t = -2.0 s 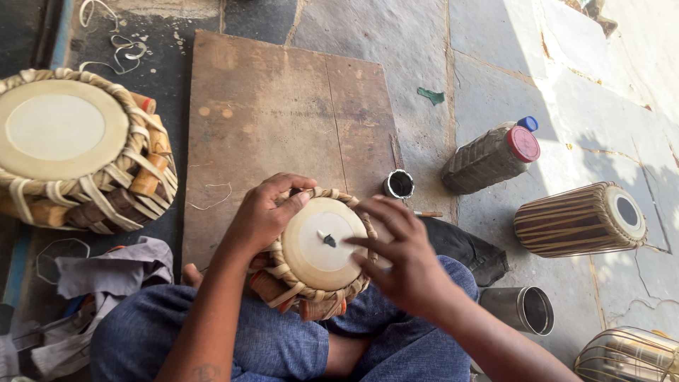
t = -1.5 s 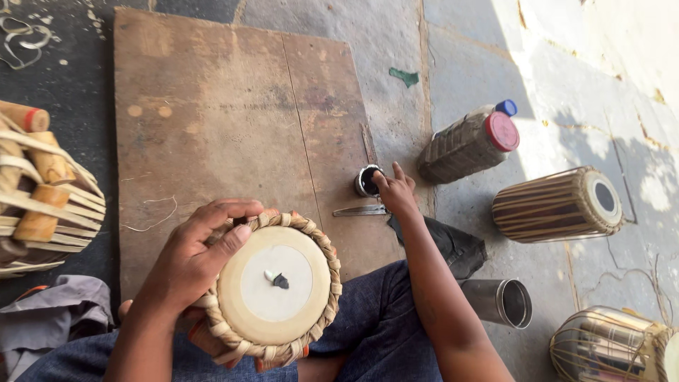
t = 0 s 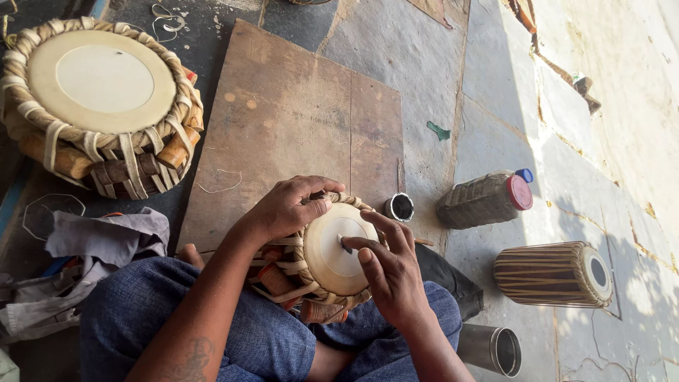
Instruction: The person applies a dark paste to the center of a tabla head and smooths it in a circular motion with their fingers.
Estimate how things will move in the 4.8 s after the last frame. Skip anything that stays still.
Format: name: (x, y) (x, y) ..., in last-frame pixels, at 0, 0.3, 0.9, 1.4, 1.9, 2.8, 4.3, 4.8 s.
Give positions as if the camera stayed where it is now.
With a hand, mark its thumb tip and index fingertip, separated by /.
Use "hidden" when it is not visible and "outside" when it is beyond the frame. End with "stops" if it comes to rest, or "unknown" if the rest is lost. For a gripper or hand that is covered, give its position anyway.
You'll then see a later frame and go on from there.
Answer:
left hand: (329, 204)/(342, 187) (327, 202)/(343, 186) (360, 188)/(363, 190) (360, 198)/(362, 204) (362, 196)/(361, 203) stops
right hand: (366, 248)/(348, 240) (367, 255)/(351, 244) (360, 261)/(347, 245) (355, 251)/(345, 234) (365, 259)/(352, 242) (359, 263)/(357, 237) (349, 276)/(349, 245) (347, 275)/(349, 243)

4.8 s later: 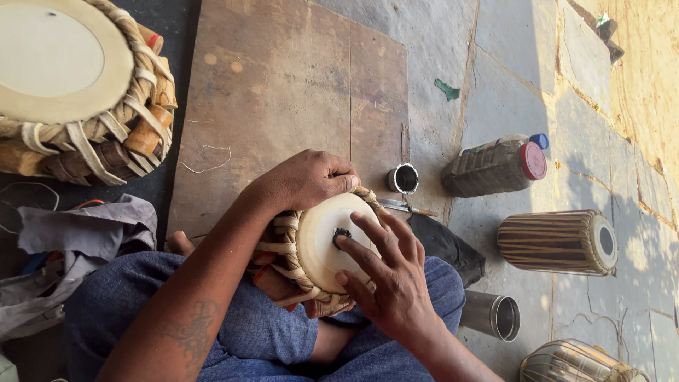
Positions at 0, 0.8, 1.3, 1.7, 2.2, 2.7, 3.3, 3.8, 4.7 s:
left hand: (357, 184)/(355, 183) (358, 182)/(355, 183) (210, 190)/(213, 195) (195, 234)/(199, 230) (200, 236)/(201, 229) (219, 251)/(201, 237) (221, 248)/(199, 233) (213, 248)/(201, 237) (357, 184)/(353, 183)
right hand: (342, 276)/(344, 241) (347, 276)/(346, 238) (338, 282)/(341, 240) (330, 272)/(333, 235) (333, 284)/(337, 239) (330, 285)/(337, 239) (330, 284)/(338, 236) (333, 282)/(341, 239) (342, 277)/(345, 232)

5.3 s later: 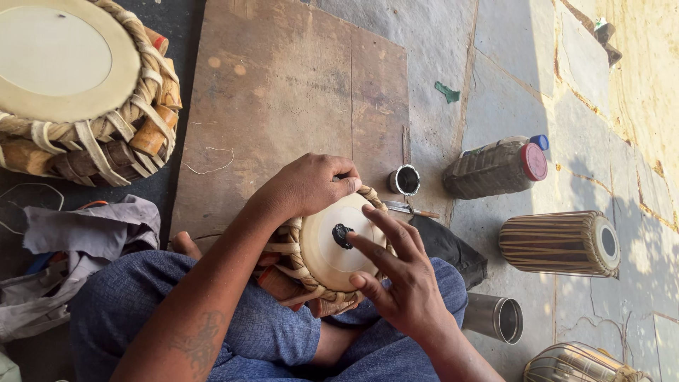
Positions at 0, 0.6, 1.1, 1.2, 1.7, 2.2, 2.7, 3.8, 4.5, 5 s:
left hand: (358, 183)/(352, 184) (361, 181)/(363, 177) (357, 181)/(361, 177) (356, 179)/(362, 177) (358, 182)/(361, 179) (336, 180)/(328, 176) (353, 187)/(355, 179) (350, 184)/(354, 177) (331, 181)/(315, 181) (349, 186)/(348, 182)
right hand: (346, 276)/(350, 230) (355, 275)/(358, 232) (350, 285)/(349, 233) (349, 291)/(348, 234) (350, 288)/(348, 234) (381, 274)/(372, 226) (352, 293)/(354, 239) (355, 292)/(354, 237) (373, 285)/(375, 230) (354, 294)/(354, 241)

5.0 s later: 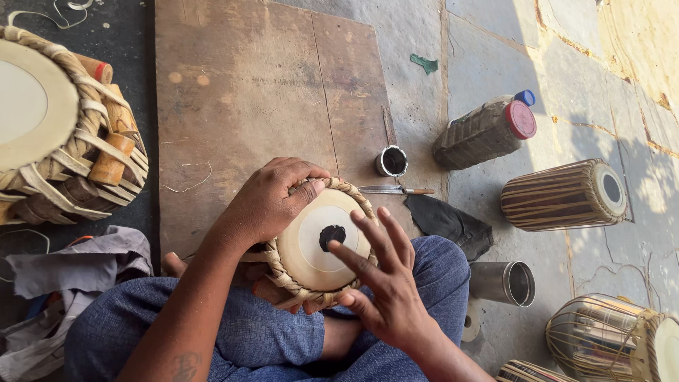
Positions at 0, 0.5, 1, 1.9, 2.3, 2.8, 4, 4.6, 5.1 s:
left hand: (322, 183)/(323, 178) (318, 182)/(321, 179) (312, 164)/(313, 150) (333, 281)/(333, 240) (288, 198)/(299, 172) (315, 186)/(321, 174) stops

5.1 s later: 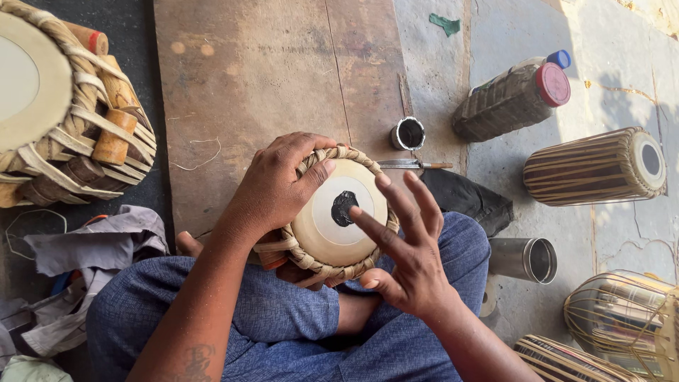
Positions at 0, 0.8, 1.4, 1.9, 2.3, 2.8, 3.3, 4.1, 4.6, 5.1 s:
left hand: (331, 163)/(330, 148) (332, 163)/(331, 147) (331, 164)/(330, 148) (327, 160)/(329, 147) (323, 162)/(326, 148) (326, 162)/(328, 146) (323, 164)/(327, 147) (322, 165)/(319, 152) (353, 160)/(360, 156) (353, 160)/(361, 157)
right hand: (352, 284)/(346, 217) (360, 268)/(348, 206) (361, 281)/(348, 213) (345, 278)/(343, 213) (339, 275)/(339, 212) (347, 271)/(348, 212) (339, 276)/(339, 214) (332, 274)/(337, 214) (351, 289)/(343, 224) (339, 274)/(334, 211)

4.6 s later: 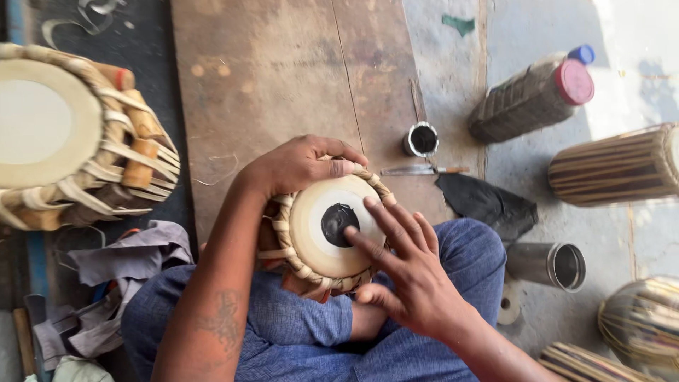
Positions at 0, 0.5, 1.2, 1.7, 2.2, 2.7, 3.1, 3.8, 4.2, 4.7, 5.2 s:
left hand: (357, 168)/(365, 163) (358, 168)/(367, 164) (356, 166)/(366, 161) (354, 162)/(366, 158) (339, 157)/(341, 154) (354, 164)/(361, 159) stops
right hand: (356, 295)/(348, 231) (345, 279)/(340, 218) (346, 283)/(341, 223) (346, 264)/(344, 209) (367, 263)/(365, 204) (363, 282)/(358, 216) (348, 284)/(346, 219) (349, 271)/(350, 209) (352, 275)/(352, 213) (348, 293)/(345, 228) (348, 289)/(344, 224)

